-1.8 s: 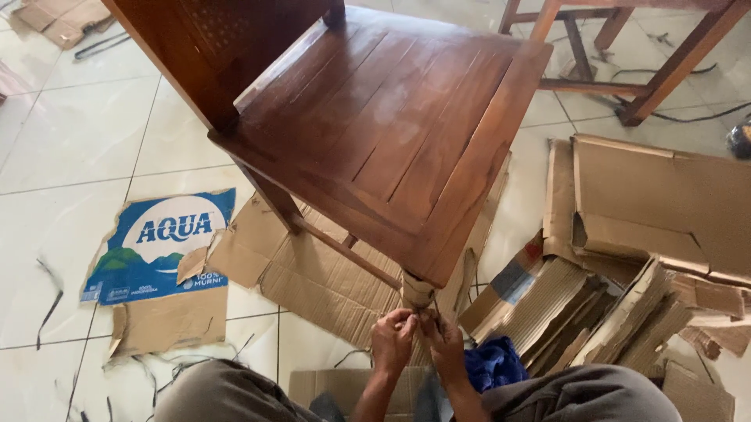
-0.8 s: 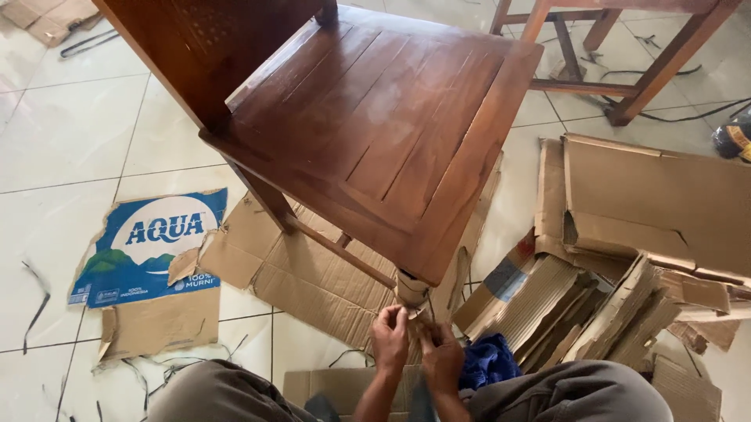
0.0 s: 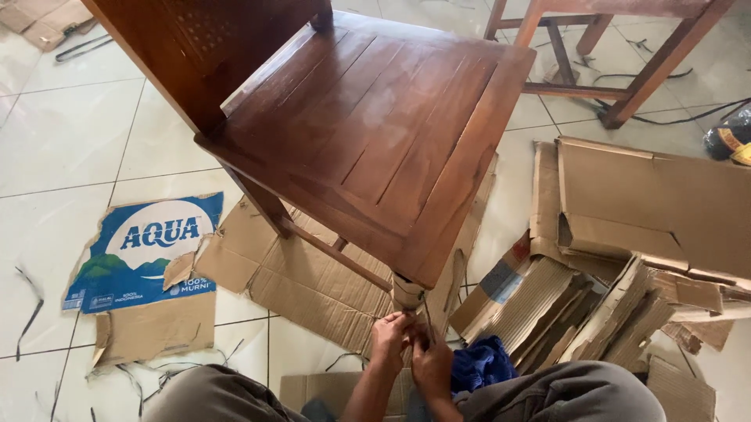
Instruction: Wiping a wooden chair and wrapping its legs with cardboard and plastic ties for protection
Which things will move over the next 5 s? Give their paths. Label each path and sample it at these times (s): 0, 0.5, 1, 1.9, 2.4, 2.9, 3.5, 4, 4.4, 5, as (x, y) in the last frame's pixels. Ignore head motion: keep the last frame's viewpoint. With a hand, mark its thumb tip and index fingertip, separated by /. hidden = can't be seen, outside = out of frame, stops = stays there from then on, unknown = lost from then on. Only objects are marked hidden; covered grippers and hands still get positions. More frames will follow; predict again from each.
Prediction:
black plastic tie: hidden hidden hidden hidden (218, 400) (282, 365) (349, 346) (371, 337) (382, 334) (379, 364)
left hand: (408, 318)/(412, 317) (402, 321)/(401, 321) (367, 343)/(367, 341) outside (219, 421)/(216, 413) (281, 377)/(276, 369) (320, 330)/(324, 329) (336, 316)/(340, 317) (328, 305)/(332, 306) (340, 309)/(345, 311)
right hand: (417, 339)/(417, 329) (412, 354)/(410, 348) (376, 363)/(379, 365) outside outside/(305, 421) (294, 392)/(282, 366) (370, 355)/(367, 364) (409, 356)/(409, 363) (435, 349)/(430, 344) (417, 376)/(418, 371)

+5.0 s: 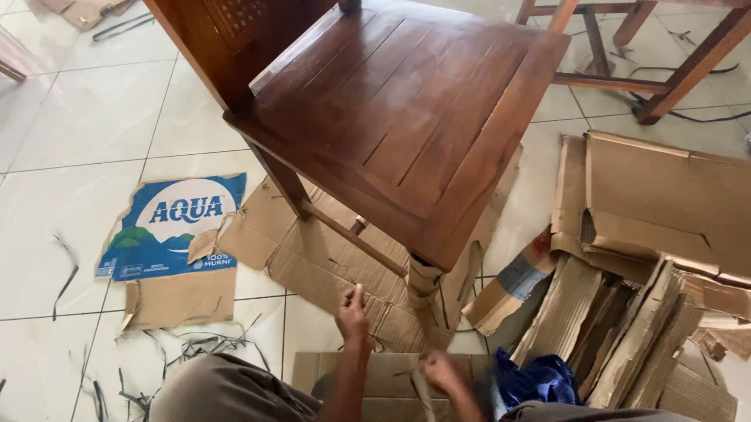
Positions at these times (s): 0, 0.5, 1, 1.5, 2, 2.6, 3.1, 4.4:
black plastic tie: (393, 346) (418, 324) (426, 316) (430, 312) (426, 300) (419, 304) (414, 307) (420, 323)
left hand: (358, 289)/(363, 292) (412, 318)/(417, 320) (405, 311)/(407, 311) (413, 313)/(413, 311) (402, 301)/(406, 289) (408, 299)/(413, 304) (403, 306)/(402, 307) (418, 321)/(420, 318)
right hand: (430, 361)/(430, 356) (419, 344)/(420, 336) (438, 342)/(439, 353) (442, 335)/(439, 341) (459, 293)/(458, 290) (450, 286)/(449, 280) (448, 305)/(446, 304) (420, 337)/(421, 329)

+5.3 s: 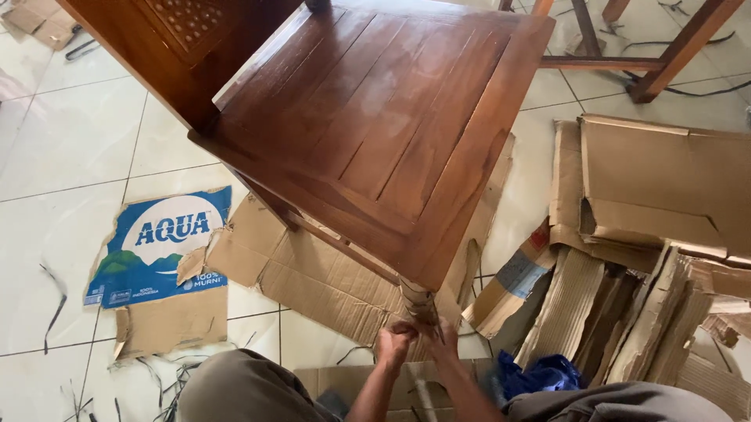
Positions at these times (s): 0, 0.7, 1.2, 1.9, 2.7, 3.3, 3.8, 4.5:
black plastic tie: (417, 325) (414, 320) (415, 319) (411, 314) (414, 321) (413, 320) (417, 310) (416, 307)
left hand: (413, 332)/(417, 333) (402, 330)/(404, 326) (404, 335)/(405, 330) (399, 319)/(405, 315) (406, 321)/(408, 317) (412, 323)/(409, 322) (402, 319)/(407, 316) (400, 310)/(403, 307)

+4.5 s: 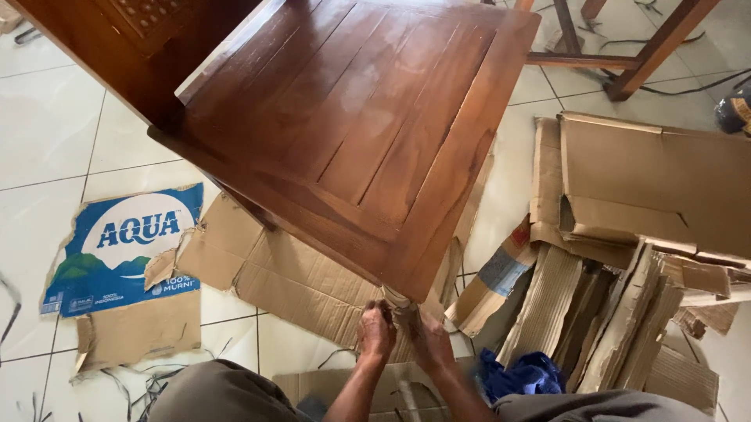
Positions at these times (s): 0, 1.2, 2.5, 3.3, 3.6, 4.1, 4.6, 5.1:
black plastic tie: (399, 309) (403, 329) (400, 324) (397, 319) stops
left hand: (383, 313)/(386, 310) (399, 330)/(402, 325) (391, 330)/(394, 333) (386, 318)/(393, 321) (394, 316)/(395, 322) stops
right hand: (409, 322)/(411, 318) (408, 337)/(407, 334) (402, 328)/(399, 322) (403, 327)/(400, 317) (404, 328)/(405, 325) (406, 325)/(412, 313) (403, 326)/(406, 316) (403, 331)/(405, 318)

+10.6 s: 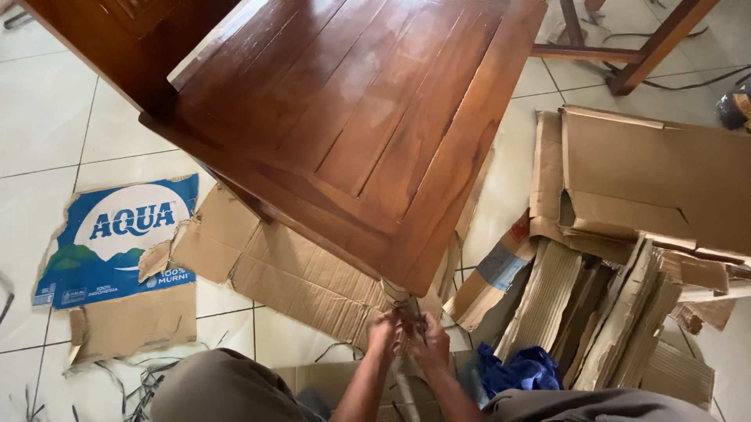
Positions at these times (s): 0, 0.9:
left hand: (396, 311)/(401, 314) (387, 338)/(387, 334)
right hand: (409, 328)/(411, 319) (417, 390)/(419, 382)

